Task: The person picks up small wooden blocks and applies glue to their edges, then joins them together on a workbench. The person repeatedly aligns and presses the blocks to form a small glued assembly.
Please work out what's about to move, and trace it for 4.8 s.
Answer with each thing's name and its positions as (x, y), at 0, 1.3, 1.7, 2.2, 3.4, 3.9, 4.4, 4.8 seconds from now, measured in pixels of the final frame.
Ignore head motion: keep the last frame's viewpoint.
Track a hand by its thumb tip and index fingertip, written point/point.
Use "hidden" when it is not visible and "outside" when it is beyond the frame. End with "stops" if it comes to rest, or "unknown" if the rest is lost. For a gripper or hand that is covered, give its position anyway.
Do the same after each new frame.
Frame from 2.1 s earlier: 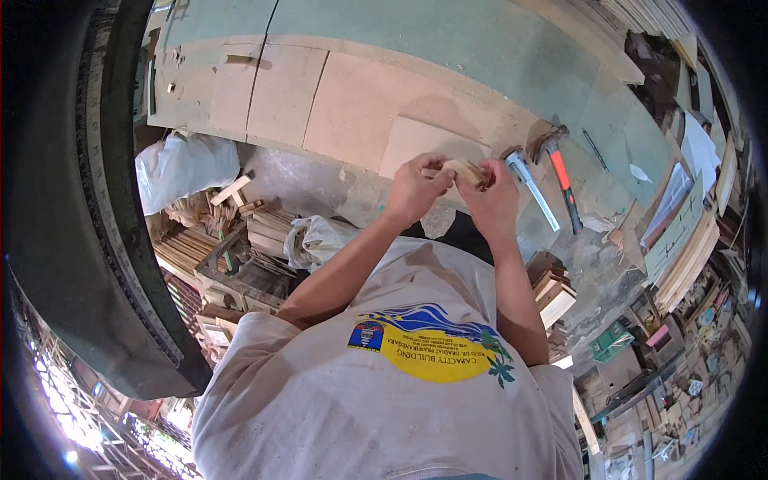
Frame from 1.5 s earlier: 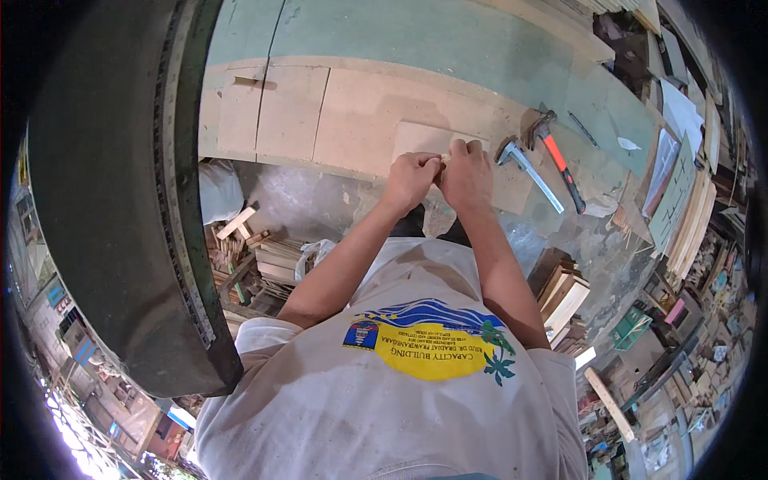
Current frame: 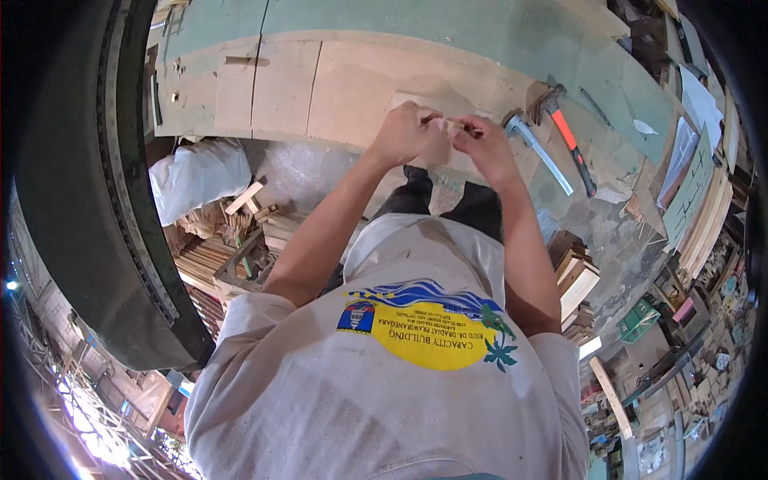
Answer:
left hand: (441, 123)/(438, 117) (440, 121)/(438, 123) (436, 123)/(430, 127) (436, 128)/(428, 123) (439, 125)/(442, 117) (434, 125)/(436, 116) (437, 138)/(440, 121) (437, 134)/(440, 117)

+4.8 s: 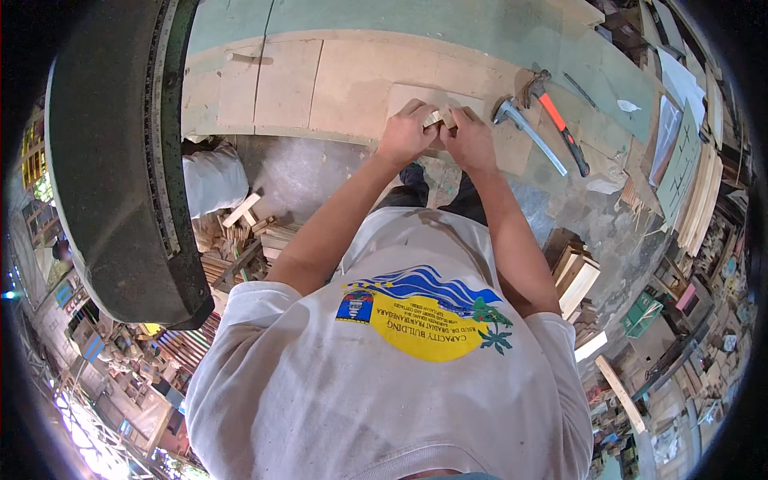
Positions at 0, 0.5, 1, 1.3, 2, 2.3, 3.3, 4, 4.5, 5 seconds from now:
left hand: (433, 124)/(435, 108) (434, 125)/(437, 110) (430, 123)/(434, 108) (428, 122)/(429, 106) (424, 125)/(423, 106) (424, 123)/(426, 107) (429, 110)/(422, 107) (427, 109)/(422, 104) (432, 113)/(431, 108) (430, 117)/(431, 110)

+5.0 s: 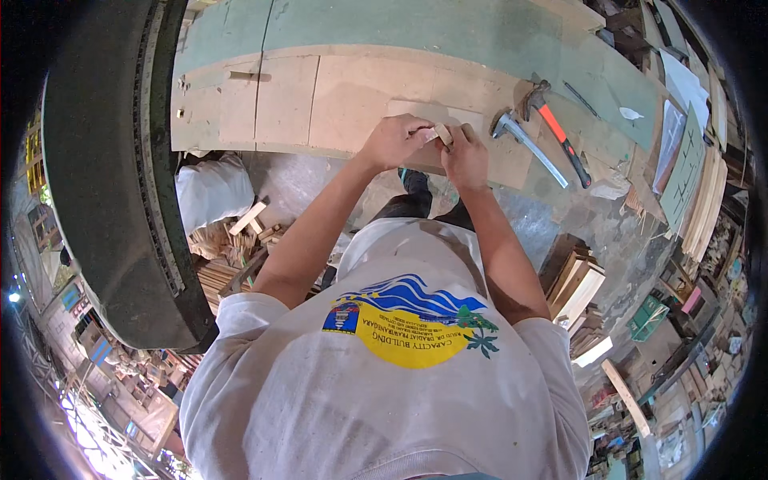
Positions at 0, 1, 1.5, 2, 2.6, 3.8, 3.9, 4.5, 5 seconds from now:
left hand: (428, 133)/(430, 125) (431, 146)/(436, 132) (430, 144)/(433, 132) (431, 143)/(433, 131) (430, 134)/(431, 126) (434, 134)/(438, 121) (433, 135)/(436, 122) (433, 138)/(434, 125) (431, 149)/(430, 133)
right hand: (441, 145)/(445, 129) (439, 152)/(449, 141) (444, 154)/(447, 134) (447, 142)/(454, 146) (446, 129)/(445, 124) (448, 130)/(445, 134) (448, 131)/(443, 127) (446, 133)/(448, 143) (444, 143)/(444, 135)

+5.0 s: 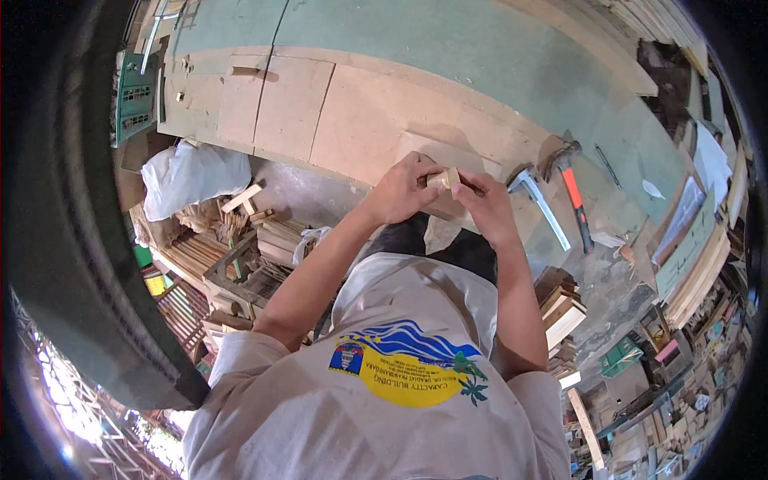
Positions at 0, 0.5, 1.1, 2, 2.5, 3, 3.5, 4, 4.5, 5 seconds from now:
small white glue bottle: (652, 190) (652, 190) (652, 190) (652, 190) (652, 190) (652, 190) (652, 190) (652, 190) (648, 190) (523, 182)
right hand: (455, 187)/(457, 174) (455, 194)/(457, 175) (456, 194)/(458, 176) (458, 188)/(462, 179) (458, 187)/(462, 179) (457, 186)/(462, 179) (457, 186)/(459, 179) (471, 183)/(473, 178) (640, 187)/(651, 192) (516, 192)/(522, 181)

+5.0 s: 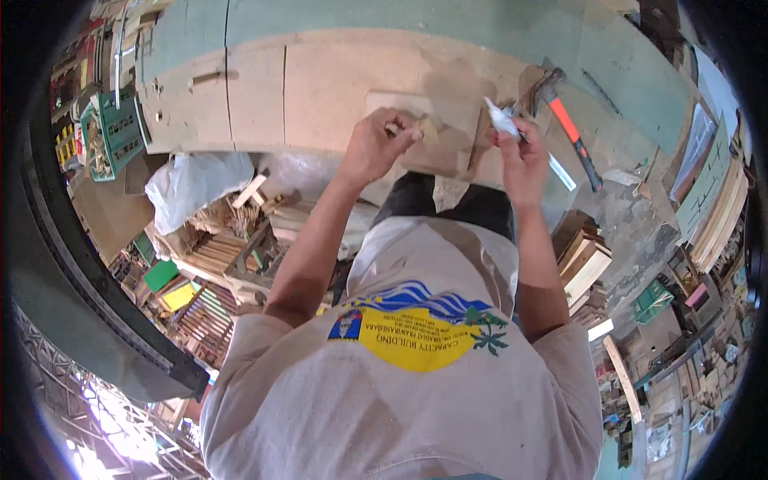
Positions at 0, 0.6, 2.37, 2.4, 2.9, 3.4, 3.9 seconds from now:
small white glue bottle: (503, 121) (458, 137) (427, 91) (429, 91) (464, 133) (468, 151) (438, 170)
left hand: (418, 133)/(406, 133) (422, 132)/(410, 131) (420, 146)/(405, 144) (420, 146)/(405, 144) (415, 141)/(402, 139) (415, 131)/(407, 128) (424, 118)/(416, 116)
right hand: (502, 133)/(507, 121) (460, 139)/(466, 132) (434, 105)/(428, 95) (435, 105)/(430, 94) (463, 144)/(470, 134) (466, 156)/(473, 150) (437, 170)/(442, 171)

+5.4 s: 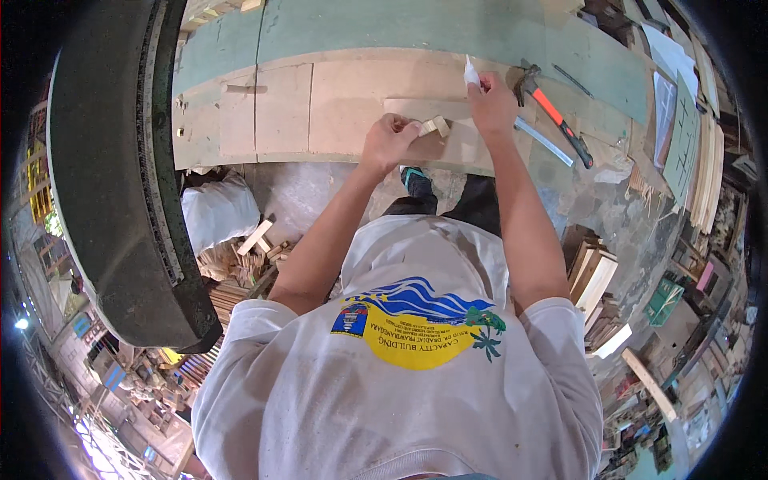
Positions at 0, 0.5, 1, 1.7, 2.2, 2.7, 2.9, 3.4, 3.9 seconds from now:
small wooden block: (427, 127) (407, 110) (405, 104) (409, 111) (422, 124) (424, 127) (428, 127) (420, 131) (420, 131)
small wooden block: (442, 126) (421, 108) (420, 103) (425, 111) (435, 121) (435, 125) stops
small white glue bottle: (472, 77) (473, 73) (473, 73) (473, 73) (473, 73) (473, 73) (473, 73) (473, 72) (486, 106)
left hand: (417, 125)/(407, 128) (429, 136)/(411, 138) (427, 140)/(412, 135) (428, 136)/(410, 129) (426, 131)/(409, 125) (422, 129)/(407, 123) (425, 129)/(407, 122) (397, 125)/(393, 129) (396, 155)/(388, 129)
right hand: (470, 87)/(480, 82) (448, 129)/(449, 126) (447, 136)/(447, 134) (446, 133)/(448, 133) (444, 129)/(447, 127) (441, 128)/(446, 124) (442, 128)/(447, 123) (471, 79)/(485, 75) (479, 112)/(488, 115)

